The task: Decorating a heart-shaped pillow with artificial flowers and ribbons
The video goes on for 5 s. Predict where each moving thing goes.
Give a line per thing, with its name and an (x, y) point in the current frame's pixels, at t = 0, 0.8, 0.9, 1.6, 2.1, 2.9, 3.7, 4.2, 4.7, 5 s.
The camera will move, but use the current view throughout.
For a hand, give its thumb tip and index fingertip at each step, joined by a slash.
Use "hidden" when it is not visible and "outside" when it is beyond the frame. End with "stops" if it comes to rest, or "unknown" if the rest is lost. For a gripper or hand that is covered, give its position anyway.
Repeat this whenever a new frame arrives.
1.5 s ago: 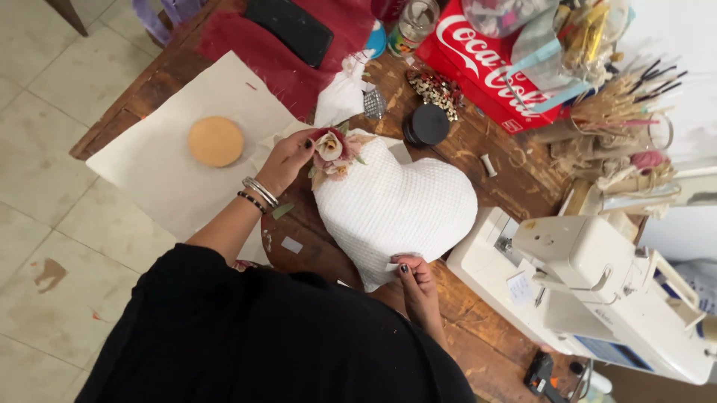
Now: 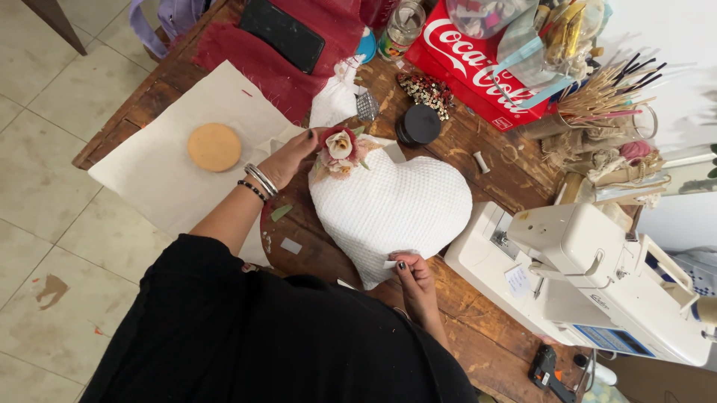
white heart-shaped pillow: (388, 209) (388, 209) (388, 209) (395, 211) (440, 147) (386, 222) stops
artificial flower bunch: (342, 149) (333, 140) (335, 140) (345, 147) (389, 105) (337, 160) (331, 169) (323, 169) (330, 163) (328, 161)
small white fastener strip: (390, 264) (390, 261) (390, 263) (425, 267) (424, 208) (401, 279) (364, 198) (368, 199) (360, 180) (359, 180)
left hand: (326, 135)/(340, 128) (337, 157)/(330, 128) (341, 155)/(333, 125) (349, 164)/(343, 135) (381, 136)/(386, 68) (336, 179)/(332, 142) (328, 181)/(328, 151) (325, 183)/(323, 157) (318, 160)/(330, 145) (299, 150)/(312, 141)
right hand: (401, 263)/(397, 259) (401, 260)/(397, 256) (401, 262)/(397, 257) (434, 267)/(431, 269) (436, 207)/(433, 207) (410, 282)/(407, 284) (373, 193)/(371, 189) (378, 193)/(375, 189) (367, 187)/(356, 171) (364, 184)/(352, 172)

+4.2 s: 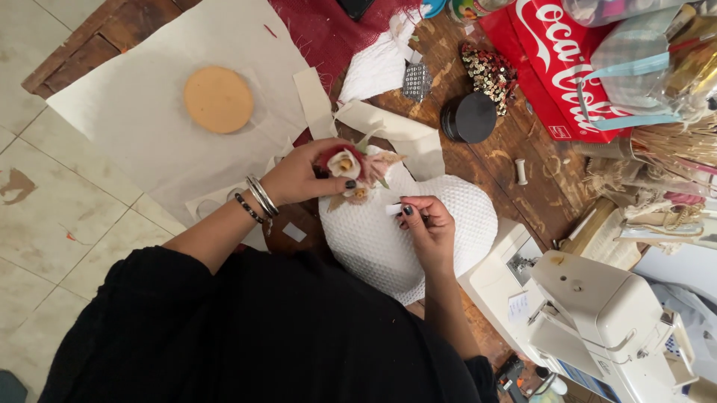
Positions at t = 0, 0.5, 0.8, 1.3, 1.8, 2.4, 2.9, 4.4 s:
artificial flower bunch: (352, 170) (364, 172) (362, 169) (362, 169) (362, 169) (379, 184) (378, 192) (367, 159)
small white fastener strip: (393, 209) (392, 192) (391, 194) (388, 192) (400, 196) (415, 201) (429, 205) (409, 253)
left hand: (350, 187)/(353, 150) (351, 167)/(367, 141) (327, 140)/(344, 128) (336, 162)/(334, 160) (323, 173)/(341, 127) (375, 195)/(389, 155) (375, 211)/(380, 139) (361, 153)/(369, 137)
right hand: (407, 206)/(404, 199) (398, 202)/(390, 180) (397, 201)/(386, 182) (396, 200)/(383, 183) (395, 200)/(382, 178) (428, 198)/(431, 176) (442, 204)/(445, 183) (421, 254)/(421, 239)

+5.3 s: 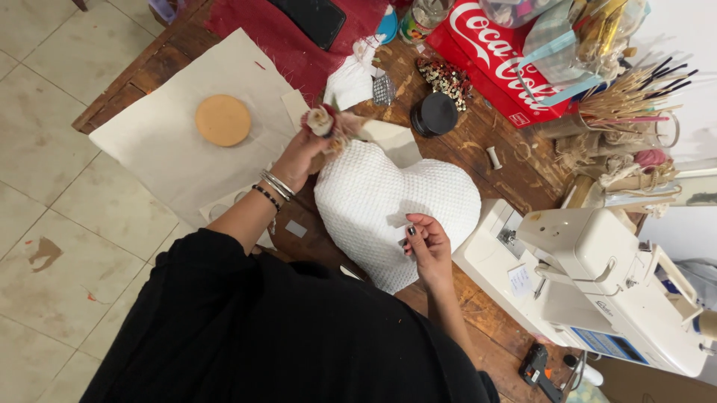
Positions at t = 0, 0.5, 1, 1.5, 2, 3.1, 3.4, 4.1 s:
artificial flower bunch: (326, 125) (299, 122) (302, 132) stops
small white fastener strip: (402, 232) (355, 151) (340, 148) (340, 148) (336, 154) (349, 155) (347, 160) (314, 175)
left hand: (336, 138)/(336, 118) (303, 135)/(291, 110) (294, 148)/(293, 106) (308, 132)/(314, 128) (339, 159)/(332, 155) (345, 160)/(340, 150) (343, 161)/(336, 150) (301, 181)/(310, 170)
right hand: (411, 228)/(411, 217) (364, 151)/(364, 143) (347, 148)/(350, 144) (348, 149)/(353, 144) (346, 157)/(351, 151) (431, 252)/(446, 248) (415, 269)/(420, 261) (540, 390)/(558, 369)

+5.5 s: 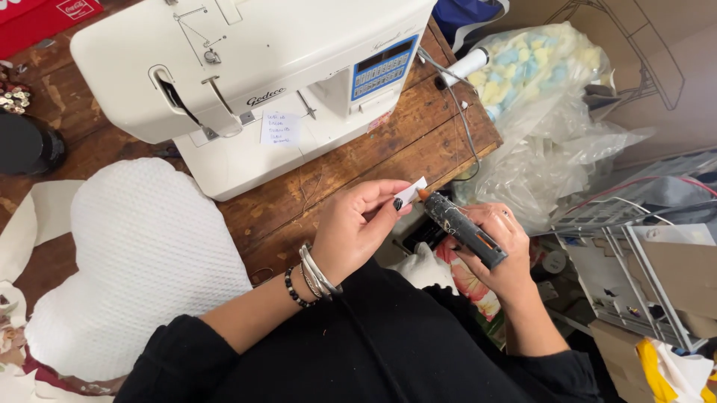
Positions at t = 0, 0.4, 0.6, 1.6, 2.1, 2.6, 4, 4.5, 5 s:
artificial flower bunch: (7, 336) (7, 336) (7, 336) (7, 336) (7, 336) (7, 336) (7, 336) (1, 315) outside
small white fastener strip: (411, 191) (405, 192) (400, 194) (395, 203) (268, 251) outside outside outside (40, 306)
black hot glue gun: (462, 227) (453, 229) (457, 226) (458, 222) (432, 159) (395, 163) stops
left hand: (399, 202)/(408, 185) (392, 205)/(403, 182) (387, 204)/(400, 182) (381, 210)/(396, 185) (251, 267)/(254, 252) outside outside outside outside
right hand: (448, 245)/(464, 225) (443, 250)/(457, 225) (446, 248)/(461, 224) (449, 244)/(464, 222) (454, 175)/(449, 152) (223, 235)/(208, 215) outside outside (46, 294)/(45, 289)

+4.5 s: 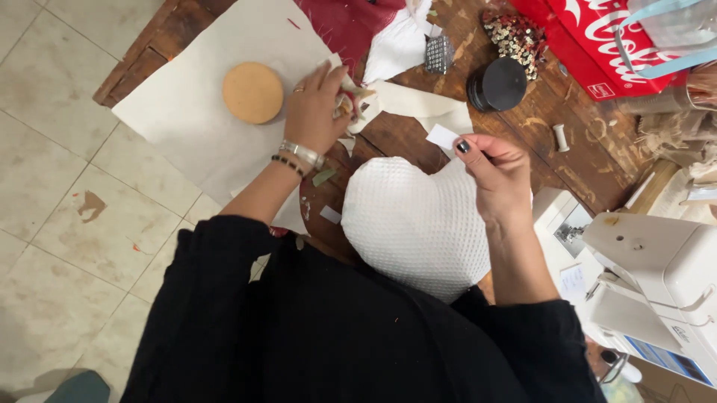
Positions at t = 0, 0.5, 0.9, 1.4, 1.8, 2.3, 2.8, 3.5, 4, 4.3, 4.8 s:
artificial flower bunch: (345, 105) (300, 93) (364, 184) (369, 168) (375, 185) (373, 179) (319, 124) (312, 123) stops
small white fastener strip: (444, 138) (408, 169) hidden hidden hidden hidden (380, 169) (365, 171) (364, 174) (365, 180) (364, 183)
left hand: (350, 110)/(345, 81) (299, 101)/(299, 78) (375, 195)/(366, 149) (381, 176)/(368, 139) (388, 193)/(374, 161) (384, 183)/(365, 152) (332, 136)/(319, 104) (352, 173)/(353, 174) (351, 173)/(351, 174) (365, 190)/(352, 175) (368, 191)/(353, 179)
right hand: (460, 147)/(460, 140) (426, 175)/(423, 168) (381, 171)/(381, 165) (381, 159)/(379, 161) (384, 161)/(378, 166) (384, 158)/(382, 161) (388, 168)/(385, 162) (373, 173)/(379, 172) (376, 177)/(380, 173) stops

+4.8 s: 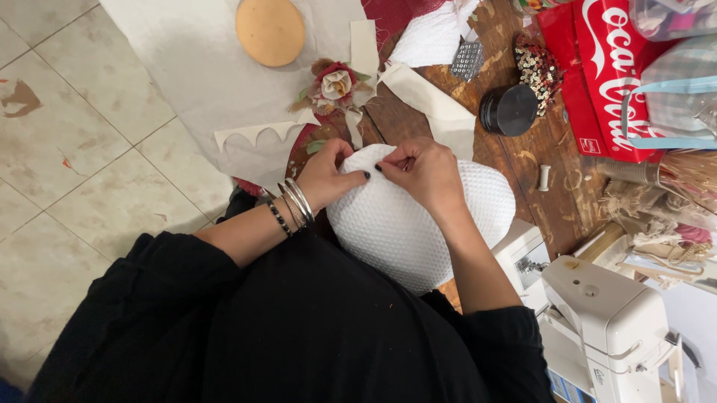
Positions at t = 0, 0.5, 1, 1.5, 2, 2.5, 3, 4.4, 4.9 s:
artificial flower bunch: (335, 87) (335, 87) (335, 87) (335, 87) (335, 87) (335, 87) (335, 87) (385, 100) outside
small white fastener strip: (316, 189) (316, 189) (316, 189) (316, 189) (316, 189) (334, 201) (355, 214) (377, 207) (367, 177)
left hand: (368, 176)/(353, 158) (369, 174)/(354, 158) (375, 175)/(358, 155) (375, 174)/(356, 151) (290, 148)/(297, 138) (318, 181)/(315, 180) (355, 215)/(365, 208) (366, 120)/(386, 59) outside
right hand: (384, 168)/(386, 161) (395, 164)/(409, 152) (394, 158)/(401, 117) (403, 154)/(412, 118) (470, 171)/(474, 175) (440, 233)/(452, 227) (365, 228)/(374, 212) (411, 228)/(441, 198) (331, 129)/(331, 112)

